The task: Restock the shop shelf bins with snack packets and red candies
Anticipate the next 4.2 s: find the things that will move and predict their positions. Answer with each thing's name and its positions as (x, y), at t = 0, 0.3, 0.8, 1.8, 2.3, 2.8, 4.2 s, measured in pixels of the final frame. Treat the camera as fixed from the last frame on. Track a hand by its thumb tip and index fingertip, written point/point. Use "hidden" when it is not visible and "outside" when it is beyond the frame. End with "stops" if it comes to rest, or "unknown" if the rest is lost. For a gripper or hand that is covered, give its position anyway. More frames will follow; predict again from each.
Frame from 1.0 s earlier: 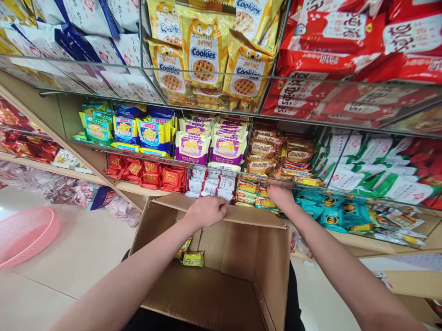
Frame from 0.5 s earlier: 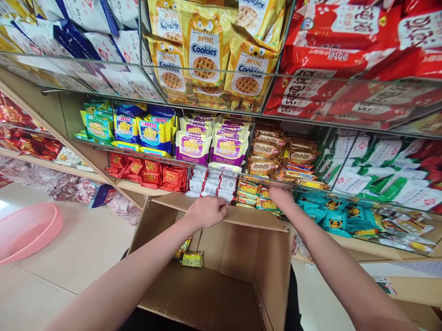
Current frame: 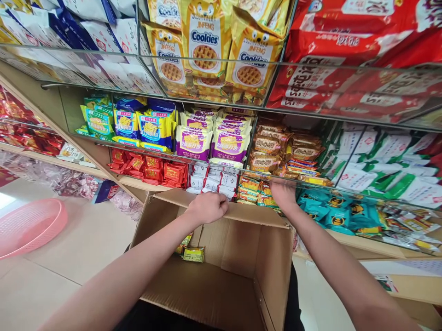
open cardboard box: (214, 261) (214, 261) (212, 265) (211, 264) (213, 260) (214, 252) (213, 260)
right hand: (276, 182)/(275, 179) (277, 184)/(275, 183) (268, 192)/(270, 190) (273, 184)/(272, 183) (274, 184)/(272, 181) unknown

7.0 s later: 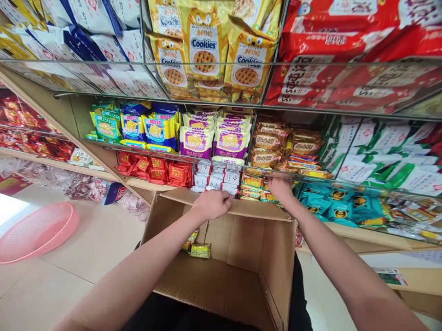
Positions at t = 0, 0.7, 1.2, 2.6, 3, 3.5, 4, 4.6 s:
open cardboard box: (220, 259) (219, 257) (220, 262) (221, 251) (219, 249) stops
yellow-green snack packet: hidden (295, 190) (277, 219) hidden hidden hidden hidden hidden
left hand: (230, 200)/(226, 205) (230, 199)/(227, 204) (282, 215)/(277, 197) (224, 190)/(222, 193) stops
right hand: (271, 177)/(272, 178) (300, 198)/(300, 194) (285, 216)/(283, 204) (281, 180)/(278, 179) (275, 189)/(275, 179) (280, 186)/(277, 184) (276, 186)/(275, 180) (268, 196)/(271, 192)

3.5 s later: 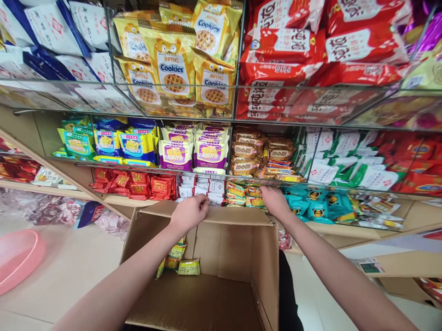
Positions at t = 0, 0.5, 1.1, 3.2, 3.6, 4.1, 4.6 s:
open cardboard box: (204, 267) (204, 269) (203, 266) (191, 283) (191, 283) (198, 278) (198, 274)
yellow-green snack packet: hidden hidden hidden (187, 250) (249, 284) (288, 212) (274, 198)
left hand: (208, 204)/(206, 207) (208, 204)/(206, 208) (207, 205)/(207, 205) (186, 252)/(187, 251) (242, 304)/(249, 261) (210, 210)/(201, 218) (208, 210)/(202, 215)
right hand: (264, 194)/(261, 192) (260, 193)/(260, 188) (254, 205)/(256, 200) (281, 276)/(278, 272) (257, 293)/(257, 272) (288, 216)/(295, 210) (283, 201)/(278, 194)

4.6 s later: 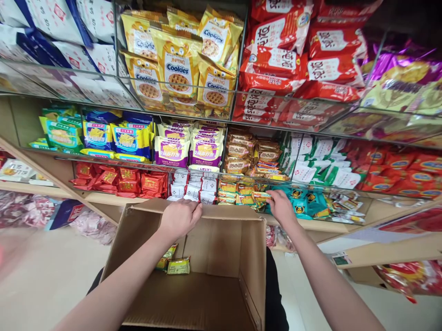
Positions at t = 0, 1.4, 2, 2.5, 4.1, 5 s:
open cardboard box: (191, 267) (192, 266) (193, 268) (194, 265) (195, 256) (196, 266)
yellow-green snack packet: (262, 196) (273, 205) hidden hidden hidden hidden
right hand: (270, 199)/(266, 192) (280, 205)/(283, 200) (254, 182)/(256, 182) (251, 193)/(247, 187) unknown

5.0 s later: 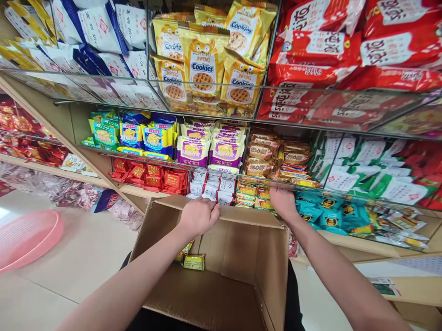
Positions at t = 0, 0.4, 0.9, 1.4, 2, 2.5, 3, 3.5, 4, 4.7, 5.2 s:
open cardboard box: (211, 265) (213, 256) (215, 262) (214, 262) (211, 245) (213, 251) (212, 254) (215, 263) (208, 269) stops
yellow-green snack packet: (194, 262) (194, 262) (194, 262) (194, 262) (194, 262) (194, 262) (194, 262) (194, 262) (195, 264) (241, 255) (245, 248)
left hand: (218, 206)/(213, 211) (218, 205)/(212, 211) (219, 205)/(212, 210) (218, 204)/(212, 210) (217, 203)/(212, 210) (217, 203)/(212, 210) (218, 203)/(212, 210) (218, 206)/(217, 207) (191, 265)/(201, 254) (241, 273)/(242, 253) (234, 237)/(236, 226)
right hand: (274, 190)/(273, 186) (275, 193)/(277, 189) (276, 187)/(273, 189) (275, 178)/(275, 175) (267, 180)/(265, 182) (268, 181)/(268, 183) (266, 180)/(266, 183) (270, 190)/(271, 187) (298, 250)/(298, 245) (248, 262)/(251, 237) (260, 265)/(262, 250)

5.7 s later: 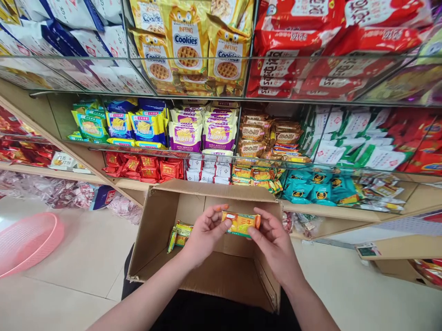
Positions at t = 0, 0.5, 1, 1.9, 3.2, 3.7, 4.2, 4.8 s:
yellow-green snack packet: (240, 224) (288, 186) hidden hidden hidden hidden hidden hidden
yellow-green snack packet: (184, 231) hidden hidden hidden hidden (186, 233) (200, 230) (231, 224)
left hand: (233, 222)/(232, 207) (222, 201)/(219, 194) (220, 201)/(218, 194) (220, 201)/(218, 195) (209, 221)/(222, 211) (178, 239)/(184, 225) (198, 232)/(202, 225) (229, 214)/(227, 200)
right hand: (252, 228)/(254, 209) (294, 188)/(301, 183) (269, 167)/(274, 169) (269, 172)/(270, 168) (273, 183)/(267, 174) (296, 230)/(292, 225) (296, 236)/(295, 227) (243, 234)/(240, 218)

